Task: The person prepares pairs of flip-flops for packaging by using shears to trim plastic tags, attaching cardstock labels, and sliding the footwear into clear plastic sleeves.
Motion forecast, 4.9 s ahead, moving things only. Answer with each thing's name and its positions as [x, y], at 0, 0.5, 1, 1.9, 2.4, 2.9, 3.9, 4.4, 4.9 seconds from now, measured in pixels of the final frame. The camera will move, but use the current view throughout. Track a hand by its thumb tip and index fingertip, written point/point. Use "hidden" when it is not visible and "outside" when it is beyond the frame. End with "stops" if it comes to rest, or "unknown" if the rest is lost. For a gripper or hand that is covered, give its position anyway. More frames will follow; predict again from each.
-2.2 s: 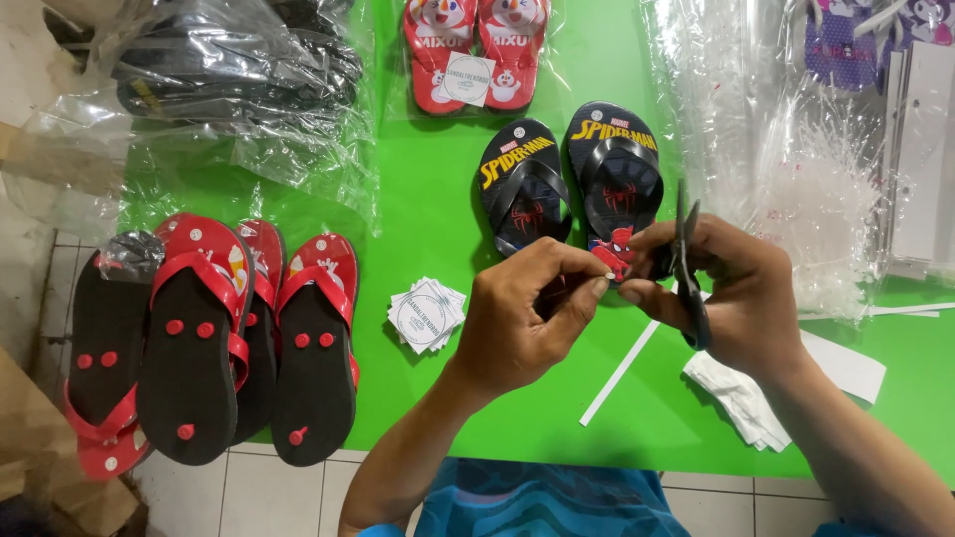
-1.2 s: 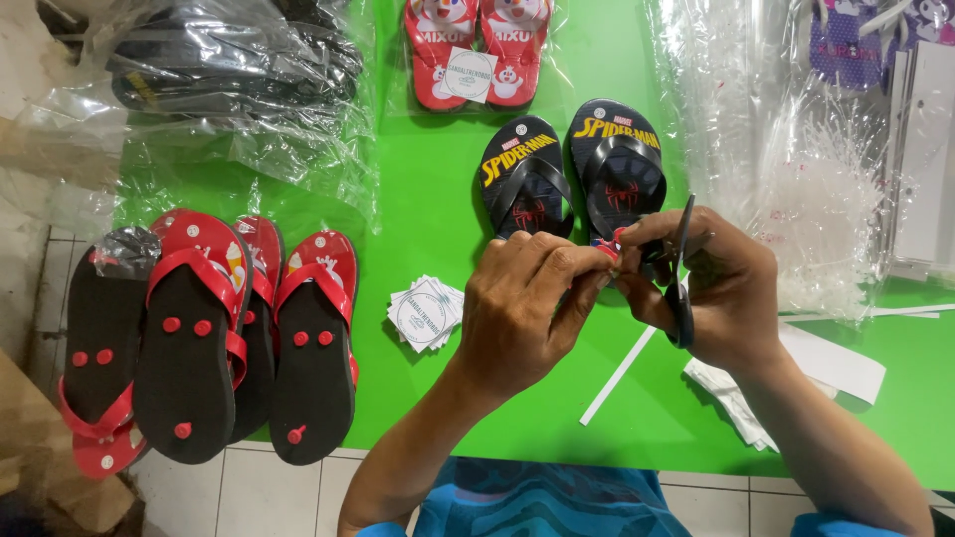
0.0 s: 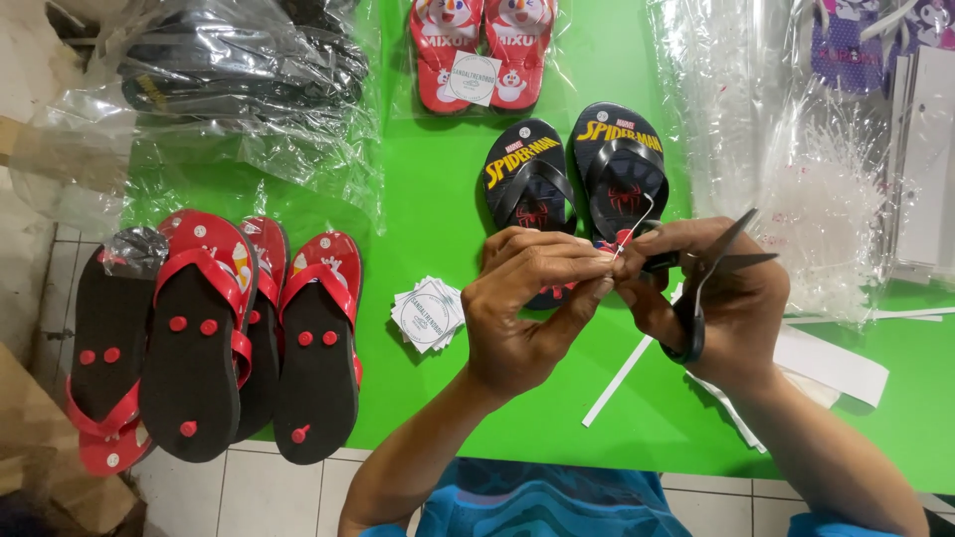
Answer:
black-handled scissors: [694, 280] [629, 318] [623, 310] [628, 313] [631, 314] [630, 314] [709, 208] [716, 210] [674, 253]
thin plastic loop fastener: [639, 221] [613, 200] [612, 195] [623, 221] [636, 241] [627, 245] [637, 230] [649, 229] [640, 217]
left hand: [607, 274]/[609, 267] [574, 271]/[566, 265] [576, 282]/[568, 280] [577, 288]/[568, 283] [576, 294]/[573, 284] [576, 288]/[574, 279] [609, 294]/[607, 291] [622, 304]/[617, 285] [607, 293]/[608, 285]
right hand: [621, 285]/[648, 252] [579, 357]/[593, 297] [580, 342]/[610, 288] [585, 348]/[619, 293] [590, 350]/[630, 299] [590, 362]/[622, 297] [633, 254]/[645, 204] [642, 264]/[644, 209] [610, 267]/[623, 233]

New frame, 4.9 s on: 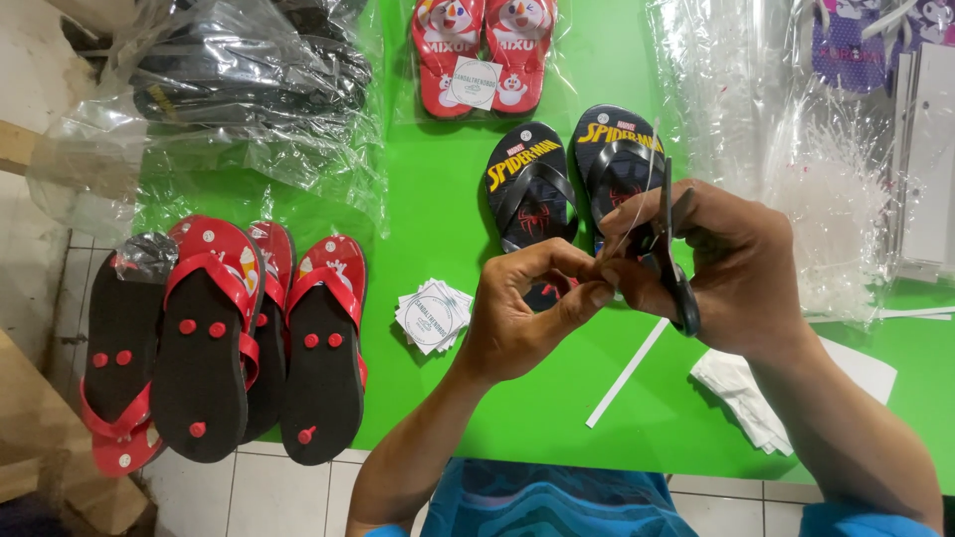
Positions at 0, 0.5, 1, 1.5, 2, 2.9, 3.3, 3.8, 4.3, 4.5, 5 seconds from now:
black-handled scissors: [670, 254] [661, 296] [662, 319] [664, 317] [664, 316] [689, 279] [644, 277] [692, 239] [680, 250] [651, 289] [633, 295]
thin plastic loop fastener: [636, 218] [541, 202] [561, 213] [568, 212] [568, 211] [544, 217] [542, 211] [525, 262] [522, 273] [504, 267] [505, 271]
left hand: [604, 293]/[605, 285] [581, 281]/[582, 277] [578, 289]/[583, 287] [583, 287]/[583, 291] [583, 286]/[585, 287] [568, 259]/[549, 281] [570, 255]/[558, 279] [595, 271]/[591, 247] [585, 269]/[589, 263] [568, 266]/[577, 262] [577, 278]/[580, 272]
right hand: [607, 268]/[619, 234] [624, 335]/[631, 258] [641, 338]/[654, 299] [643, 332]/[661, 300] [637, 335]/[663, 301] [626, 302]/[639, 256] [584, 278]/[606, 245] [620, 266]/[637, 225] [611, 277]/[628, 242] [590, 307]/[614, 248] [596, 320]/[621, 271]

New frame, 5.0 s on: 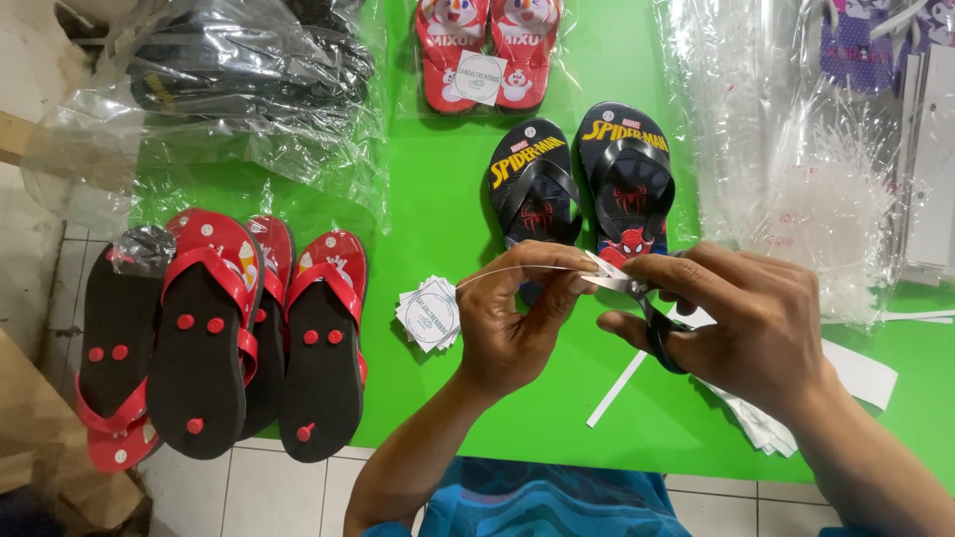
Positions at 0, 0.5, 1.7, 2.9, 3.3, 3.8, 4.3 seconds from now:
black-handled scissors: [639, 294] [638, 295] [615, 304] [615, 304] [615, 306] [617, 306] [631, 299]
thin plastic loop fastener: [510, 268] [507, 267] [495, 330] [509, 357] [510, 360] [510, 360] [479, 294]
left hand: [584, 276]/[587, 271] [581, 279]/[580, 265] [567, 292]/[559, 283] [570, 295]/[561, 286] [570, 303]/[561, 288] [571, 296]/[563, 287] [563, 278]/[567, 269]
right hand: [600, 319]/[627, 270] [597, 318]/[630, 277] [574, 348]/[611, 285] [581, 345]/[618, 295] [579, 347]/[616, 294] [576, 334]/[623, 299] [590, 332]/[623, 274]

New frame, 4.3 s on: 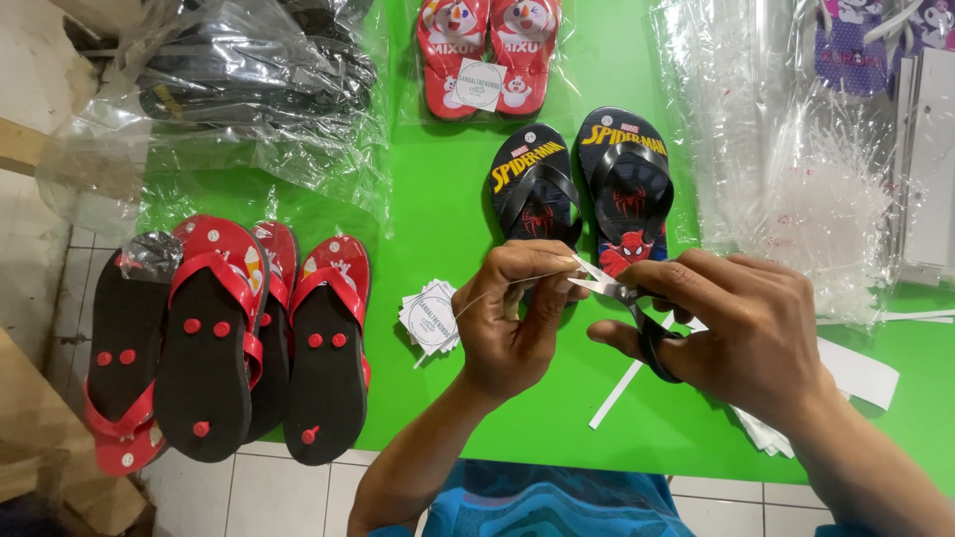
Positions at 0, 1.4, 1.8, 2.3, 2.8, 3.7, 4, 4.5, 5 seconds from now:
black-handled scissors: [630, 300] [651, 285] [594, 343] [594, 357] stops
thin plastic loop fastener: [480, 295] [471, 250] [457, 236] [587, 192] [631, 203] [655, 174] [638, 195] [622, 188] [611, 191]
left hand: [562, 279]/[566, 270] [555, 256]/[550, 256] [535, 234]/[532, 242] [566, 232]/[563, 225] [606, 250]/[591, 245] [552, 233]/[552, 209] [547, 222]/[548, 191] [547, 219]/[550, 186] [552, 212]/[549, 204]
right hand: [590, 333]/[622, 276] [612, 325]/[643, 267] [619, 371]/[615, 331] [616, 376]/[601, 336] [631, 294]/[617, 256] [692, 182]/[696, 182] [689, 176]/[694, 191] [675, 182]/[682, 186] [620, 195]/[634, 189]

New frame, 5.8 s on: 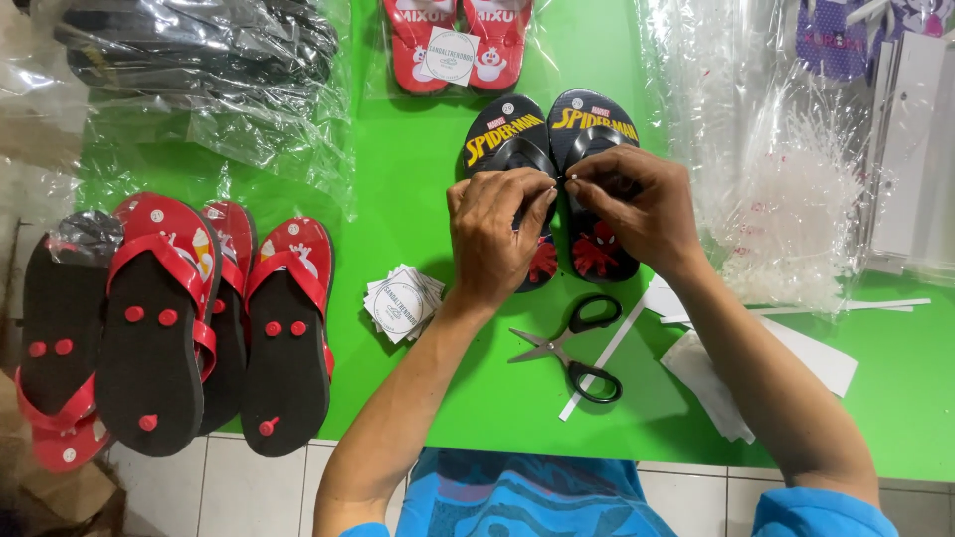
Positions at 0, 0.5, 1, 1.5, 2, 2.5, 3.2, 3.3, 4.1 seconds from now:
right hand: [569, 183]/[569, 171] [567, 189]/[569, 181] [567, 188]/[569, 184] [568, 190]/[568, 191] [569, 199]/[569, 195] [569, 195]/[571, 192] [566, 195]/[566, 194] [567, 196]/[567, 194] [586, 183]/[584, 171]

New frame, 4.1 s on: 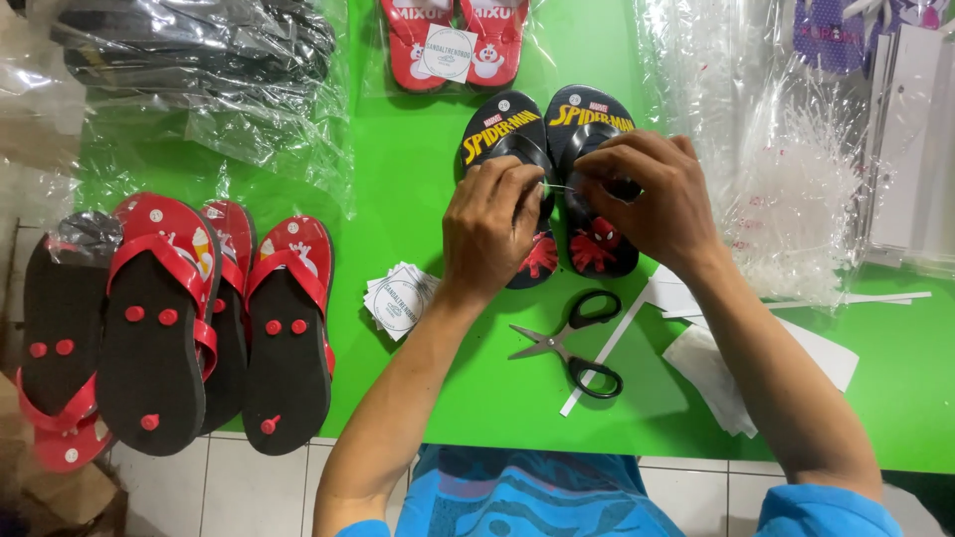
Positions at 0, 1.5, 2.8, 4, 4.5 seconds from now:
clear plastic sleeve with white header: hidden hidden outside [491, 118] [467, 123]
left hand: [538, 182]/[539, 176] [592, 238]/[586, 190] [589, 229]/[580, 183] [509, 196]/[513, 208] [479, 187]/[496, 203]
right hand: [585, 178]/[583, 166] [929, 147]/outside outside [543, 206]/[512, 168] [691, 13]/[695, 8]

